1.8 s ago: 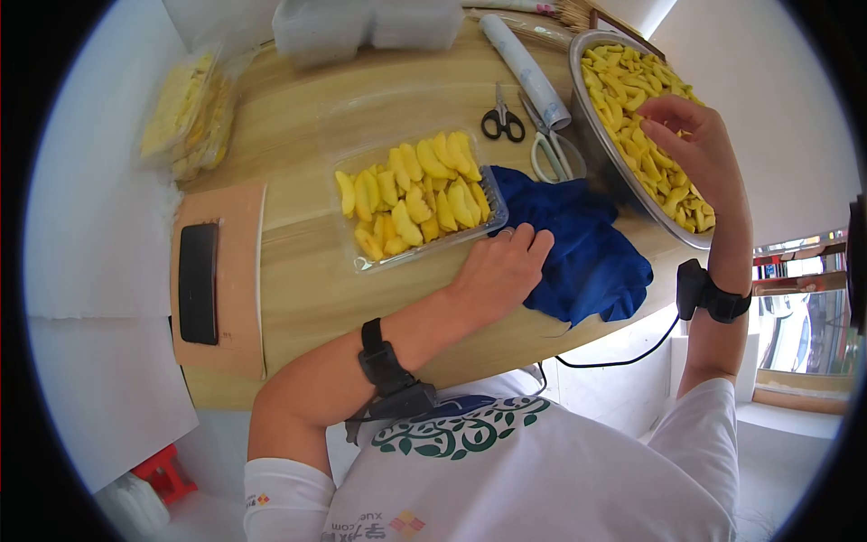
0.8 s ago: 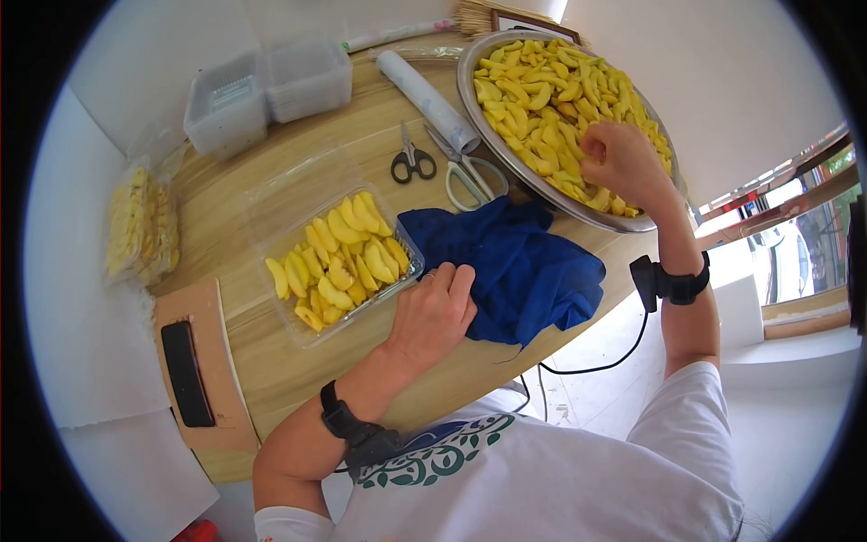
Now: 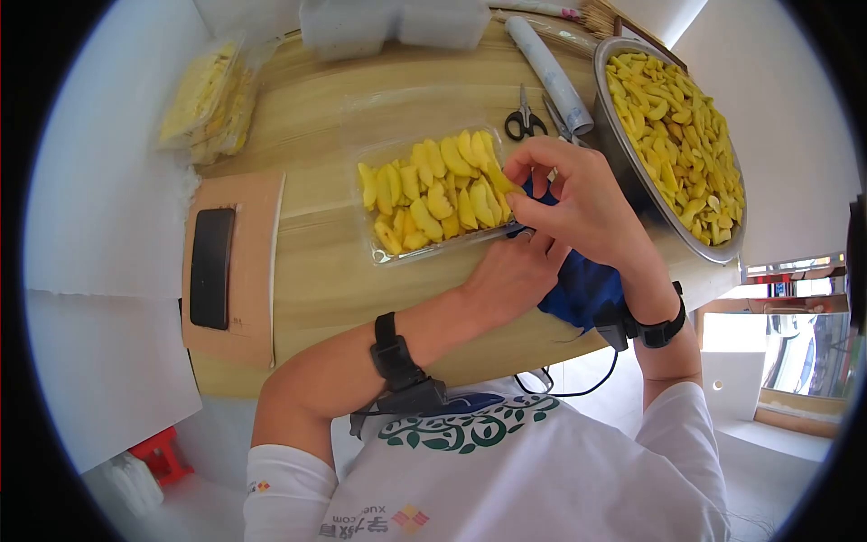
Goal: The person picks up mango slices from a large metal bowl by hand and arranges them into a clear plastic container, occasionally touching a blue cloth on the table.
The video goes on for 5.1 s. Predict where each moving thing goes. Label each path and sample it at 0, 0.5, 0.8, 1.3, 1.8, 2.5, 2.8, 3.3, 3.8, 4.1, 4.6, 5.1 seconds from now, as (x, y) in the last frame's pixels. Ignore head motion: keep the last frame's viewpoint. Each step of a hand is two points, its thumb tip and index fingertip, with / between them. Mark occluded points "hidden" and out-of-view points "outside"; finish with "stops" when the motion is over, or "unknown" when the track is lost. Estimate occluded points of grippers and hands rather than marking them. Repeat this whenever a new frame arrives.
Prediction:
greenish-yellow mango slice: (501, 183) (430, 207) (413, 219) (413, 197) (411, 167) (406, 170) (405, 174) stops
left hand: (551, 264)/(565, 240) (568, 258)/(576, 232) (570, 258)/(574, 239) (577, 264)/(580, 251) (570, 275)/(584, 239) (563, 269)/(582, 237) (562, 271)/(580, 242) (568, 272)/(581, 243) (566, 272)/(580, 241) (567, 273)/(582, 242) (567, 274)/(579, 242) (559, 263)/(567, 241)
right hand: (524, 202)/(524, 184) (445, 220)/(449, 198) (426, 231)/(432, 210) (424, 216)/(430, 195) (416, 179)/(425, 162) (414, 178)/(433, 163) (407, 194)/(429, 178) (421, 190)/(423, 164) (415, 189)/(417, 163) (418, 186)/(417, 161) (416, 192)/(415, 169) (435, 160)/(435, 141)

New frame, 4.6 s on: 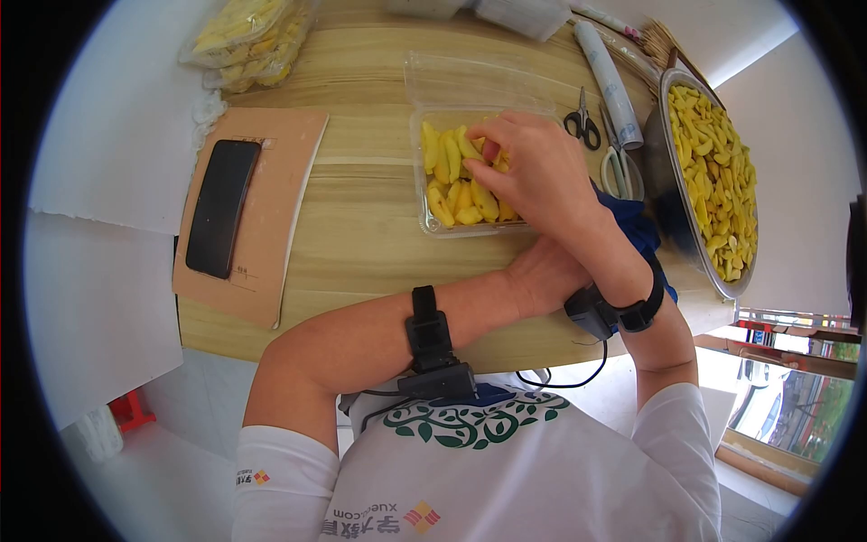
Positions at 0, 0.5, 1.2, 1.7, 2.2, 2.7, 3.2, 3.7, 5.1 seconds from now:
wide golden mango slice: hidden hidden hidden hidden hidden (712, 215) (706, 180) (499, 144) (478, 132)
left hand: (605, 278)/(623, 251) (597, 267)/(608, 247) (589, 269)/(600, 254) (590, 264)/(604, 251) (590, 263)/(606, 250) (590, 264)/(606, 251) (592, 268)/(604, 253) (589, 275)/(599, 251) (587, 266)/(585, 262)
right hand: (482, 165)/(485, 141) (518, 137)/(520, 117) (738, 201)/(740, 191) (720, 217)/(722, 213) (716, 227)/(717, 222) (716, 234)/(723, 229) (727, 176)/(721, 164) (533, 132)/(526, 130) (504, 138)/(482, 120)

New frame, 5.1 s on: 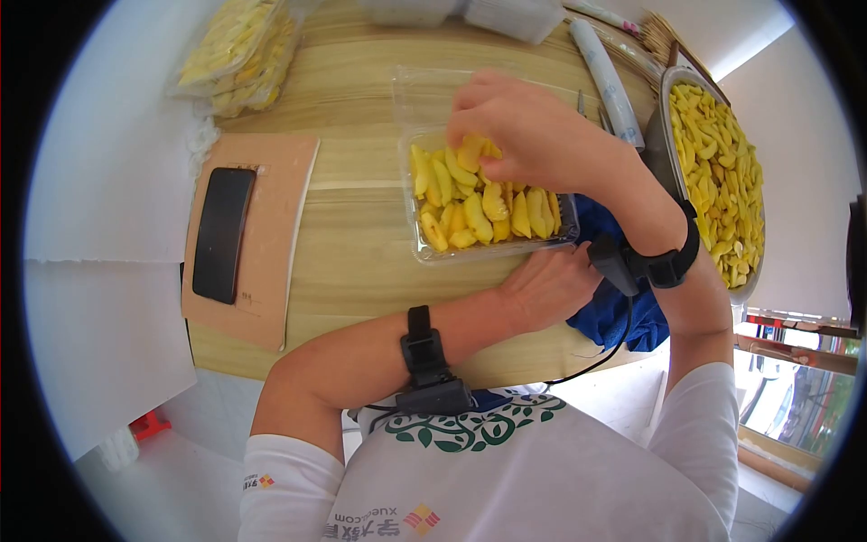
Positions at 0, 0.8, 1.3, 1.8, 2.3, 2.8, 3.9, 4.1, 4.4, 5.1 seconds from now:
left hand: (586, 281)/(584, 277) (591, 281)/(596, 267) (585, 284)/(598, 262) (586, 281)/(596, 266) (590, 279)/(591, 271) (586, 283)/(588, 275) (589, 284)/(596, 268) (590, 282)/(595, 268) (586, 271)/(589, 268) (580, 286)/(607, 254)
right hand: (495, 158)/(471, 141) (485, 153)/(464, 131) (489, 156)/(467, 140) (495, 140)/(483, 132) (480, 160)/(467, 151) (507, 143)/(500, 133) (616, 163)/(605, 137) (623, 237)/(612, 215) (604, 240)/(602, 226) (615, 142)/(606, 116)

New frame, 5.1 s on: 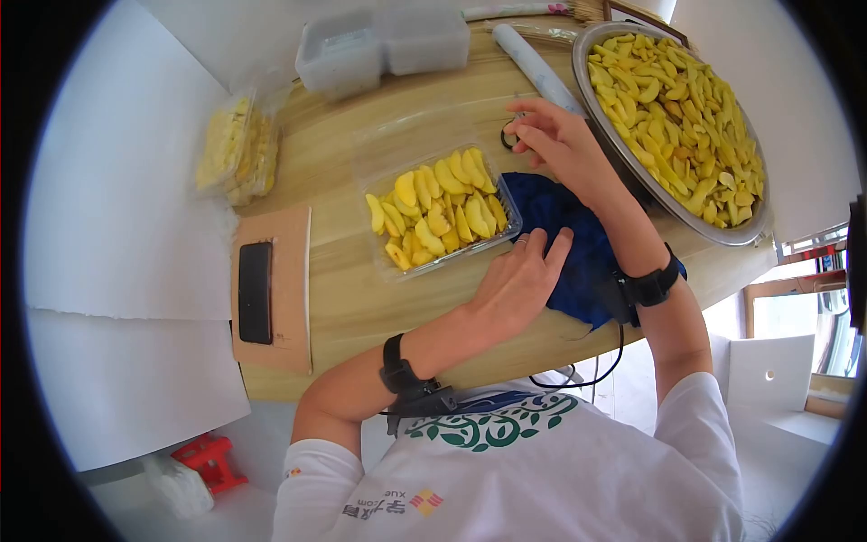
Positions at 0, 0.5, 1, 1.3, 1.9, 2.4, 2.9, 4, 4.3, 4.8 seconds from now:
left hand: (549, 274)/(566, 236) (602, 224)/(612, 198) (656, 222)/(661, 209) (647, 225)/(651, 217) (634, 231)/(640, 222) (634, 231)/(644, 224) (637, 232)/(647, 224) (663, 124)/(653, 110) (677, 139)/(667, 112) (668, 144)/(663, 128)
right hand: (524, 130)/(514, 111) (517, 135)/(509, 130) (513, 142)/(504, 144) (509, 140)/(502, 146) (509, 145)/(502, 150) (509, 146)/(500, 150) (509, 146)/(500, 150) (510, 148)/(507, 136) (507, 157)/(503, 154) (498, 153)/(492, 157)

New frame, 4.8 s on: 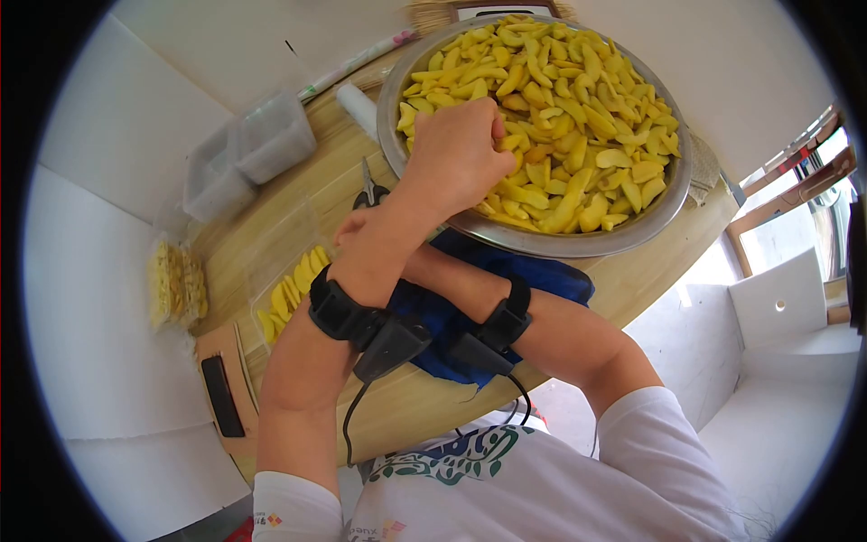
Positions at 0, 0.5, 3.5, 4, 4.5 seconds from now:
small yellow mango slice: (509, 142) (512, 146) (280, 337) (285, 334) (288, 335)
left hand: (505, 158)/(495, 140) (511, 161)/(501, 145) (289, 349)/(277, 345) (291, 343)/(283, 336) (290, 344)/(283, 329)

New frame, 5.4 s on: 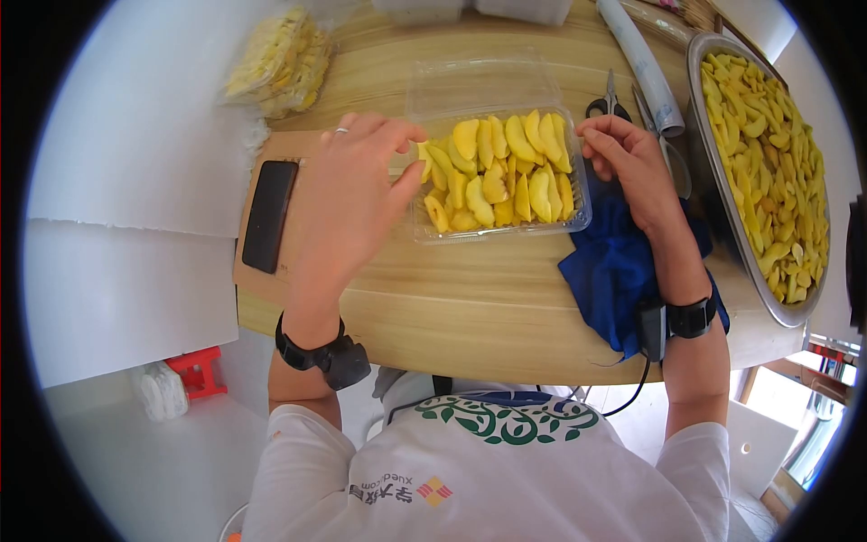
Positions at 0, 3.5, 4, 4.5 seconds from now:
left hand: (414, 163)/(417, 135) (432, 154)/(440, 126) (428, 151)/(435, 133) (418, 148)/(413, 129)

